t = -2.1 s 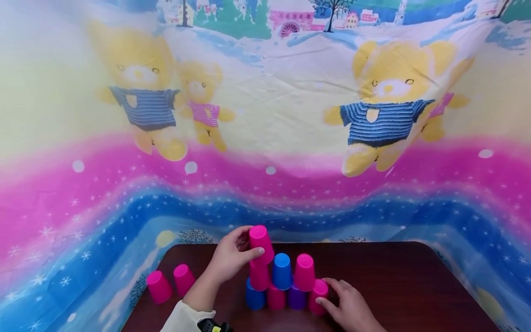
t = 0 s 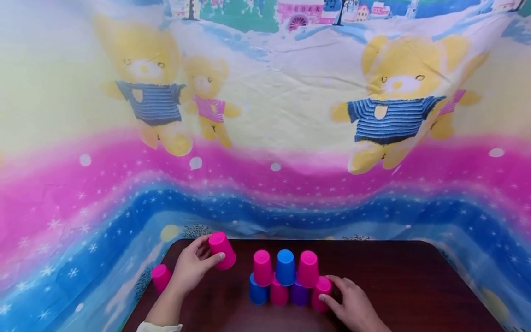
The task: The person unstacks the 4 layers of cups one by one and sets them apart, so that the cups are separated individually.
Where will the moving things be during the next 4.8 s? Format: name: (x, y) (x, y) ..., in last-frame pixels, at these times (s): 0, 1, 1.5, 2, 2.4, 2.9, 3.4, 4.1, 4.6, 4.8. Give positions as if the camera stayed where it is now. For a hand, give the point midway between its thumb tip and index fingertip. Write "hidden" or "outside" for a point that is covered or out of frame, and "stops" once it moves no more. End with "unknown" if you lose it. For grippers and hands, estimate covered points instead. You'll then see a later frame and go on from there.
pink plastic cup: (222, 251) (204, 268) (195, 280) (189, 287) (179, 289) (169, 292) (162, 294) (158, 296) stops
left hand: (221, 245) (203, 263) (194, 273) (187, 281) (177, 284) (167, 288) (159, 291) (156, 293) (151, 285) (147, 275)

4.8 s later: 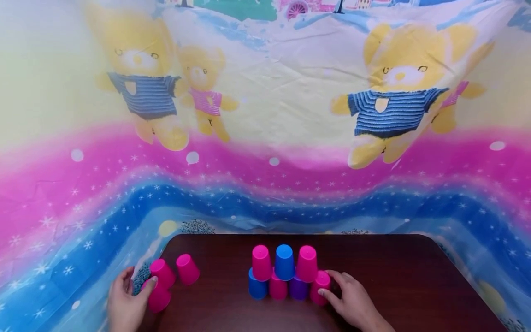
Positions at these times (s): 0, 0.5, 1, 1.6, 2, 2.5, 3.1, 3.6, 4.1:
pink plastic cup: (261, 263) (261, 263) (261, 263) (261, 263) (261, 263) (262, 263) (260, 263) (254, 261) (241, 261)
left hand: (144, 271) (194, 258) (235, 250) (252, 248) (256, 249) (260, 254) (259, 254) (252, 253) (238, 252)

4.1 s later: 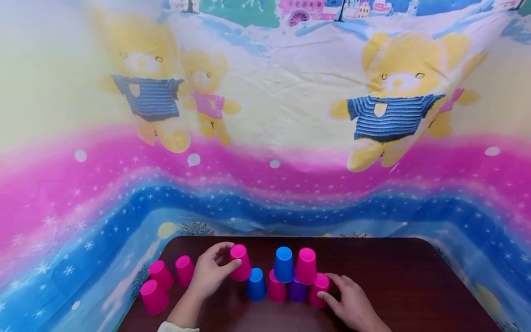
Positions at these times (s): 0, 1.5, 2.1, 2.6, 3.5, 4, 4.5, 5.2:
pink plastic cup: (241, 263) (196, 282) (188, 287) stops
left hand: (238, 253) (193, 272) (186, 277) (183, 279) (181, 275) (191, 264) (216, 259) (246, 260)

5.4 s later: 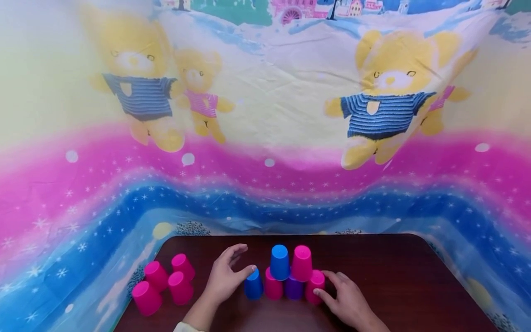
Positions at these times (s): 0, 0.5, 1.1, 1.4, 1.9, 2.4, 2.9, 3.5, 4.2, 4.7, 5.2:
blue plastic cup: (280, 262) (280, 262) (280, 262) (280, 262) (279, 262) (275, 260) (265, 258) (246, 253) (222, 253) (209, 260) (206, 272)
left hand: (253, 257) (273, 256) (283, 256) (284, 256) (284, 257) (279, 254) (268, 251) (248, 247) (223, 247) (210, 252) (206, 265)

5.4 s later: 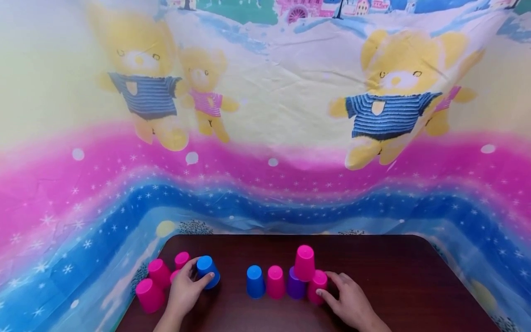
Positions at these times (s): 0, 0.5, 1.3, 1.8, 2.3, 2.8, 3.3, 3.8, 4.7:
blue plastic cup: (207, 272) (203, 277) stops
left hand: (209, 265) (204, 270) (200, 275) (201, 269) (220, 252) (241, 249) (260, 250) (276, 253) (301, 256)

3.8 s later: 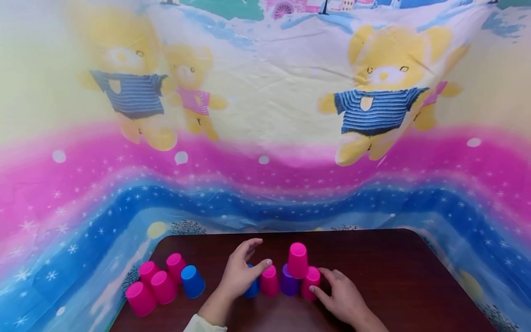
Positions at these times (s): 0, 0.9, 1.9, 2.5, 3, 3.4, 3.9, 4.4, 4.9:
pink plastic cup: (298, 260) (298, 260) (298, 261) (293, 258) (279, 254) (265, 251) (250, 251) (236, 248) (222, 246)
left hand: (268, 252) (294, 253) (301, 257) (294, 253) (279, 250) (265, 247) (249, 247) (236, 245) (221, 242)

